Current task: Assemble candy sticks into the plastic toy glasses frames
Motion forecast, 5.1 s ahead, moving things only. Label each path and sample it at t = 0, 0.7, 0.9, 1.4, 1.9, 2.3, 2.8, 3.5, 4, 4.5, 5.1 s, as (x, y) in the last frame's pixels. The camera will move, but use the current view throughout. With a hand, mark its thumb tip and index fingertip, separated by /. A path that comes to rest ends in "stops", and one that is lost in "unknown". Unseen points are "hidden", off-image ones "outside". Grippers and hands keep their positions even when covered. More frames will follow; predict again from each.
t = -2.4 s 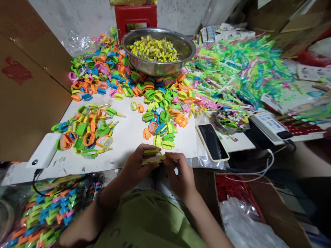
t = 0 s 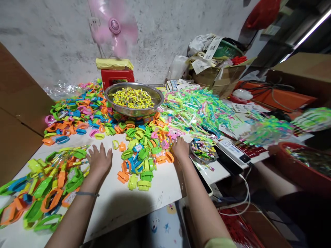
yellow-green plastic toy frame: hidden hidden hidden hidden hidden hidden hidden (134, 194) (124, 191) (133, 199) (129, 206)
pile of colorful plastic toy frames: (140, 158) (140, 158) (140, 158) (137, 162) (138, 167) (142, 174) (141, 170) (135, 167) (133, 162) stops
pink-tipped candy stick: hidden hidden hidden hidden hidden hidden hidden hidden hidden (157, 189) (146, 208)
left hand: (112, 149)/(103, 144) (119, 143)/(116, 140) (118, 143)/(116, 140) (119, 142)/(116, 139) (129, 146)/(130, 143) (134, 151)/(136, 148) (143, 208)/(143, 181) (136, 196)/(140, 182) (125, 190)/(130, 179) (134, 199)/(136, 187) (137, 216)/(131, 188)
right hand: (176, 142)/(177, 139) (170, 139)/(173, 139) (165, 140)/(167, 140) (153, 148)/(153, 146) (160, 161)/(157, 163) (168, 168)/(169, 159) (159, 177)/(158, 162) (136, 145)/(138, 133) (155, 178)/(155, 178) (157, 191)/(156, 188) (148, 212)/(146, 208)

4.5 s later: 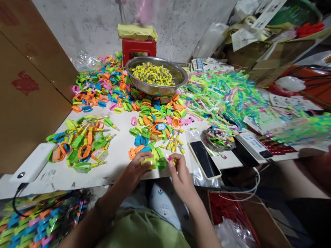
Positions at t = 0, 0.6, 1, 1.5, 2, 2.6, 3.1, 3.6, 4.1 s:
yellow-green plastic toy frame: (148, 163) (146, 165) (147, 168) (141, 181) (135, 176) (129, 168) (120, 160) (110, 160) (110, 161)
pink-tipped candy stick: (170, 159) (160, 170) (158, 172) hidden hidden hidden (132, 158) hidden hidden
left hand: (150, 162)/(151, 155) (153, 173)/(148, 154) (154, 176)/(150, 157) (147, 183)/(145, 164) (143, 179)/(142, 161) (135, 168)/(135, 157) (126, 159)/(122, 146) (114, 158)/(113, 149) (114, 162)/(112, 149)
right hand: (170, 161)/(169, 159) (162, 173)/(160, 170) (163, 176)/(161, 176) (151, 187)/(152, 189) (150, 180)/(146, 182) (139, 174)/(141, 177) (134, 158)/(132, 160) (120, 160)/(122, 164) (122, 162)/(121, 164)

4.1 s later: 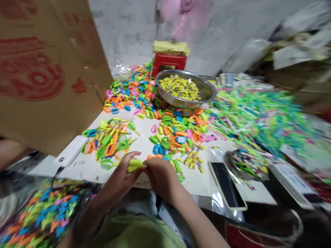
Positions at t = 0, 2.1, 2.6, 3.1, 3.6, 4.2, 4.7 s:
yellow-green plastic toy frame: (135, 165) hidden hidden hidden (153, 171) (170, 182) (167, 181)
yellow candy stick: hidden hidden hidden hidden (192, 165) (184, 183) (180, 185)

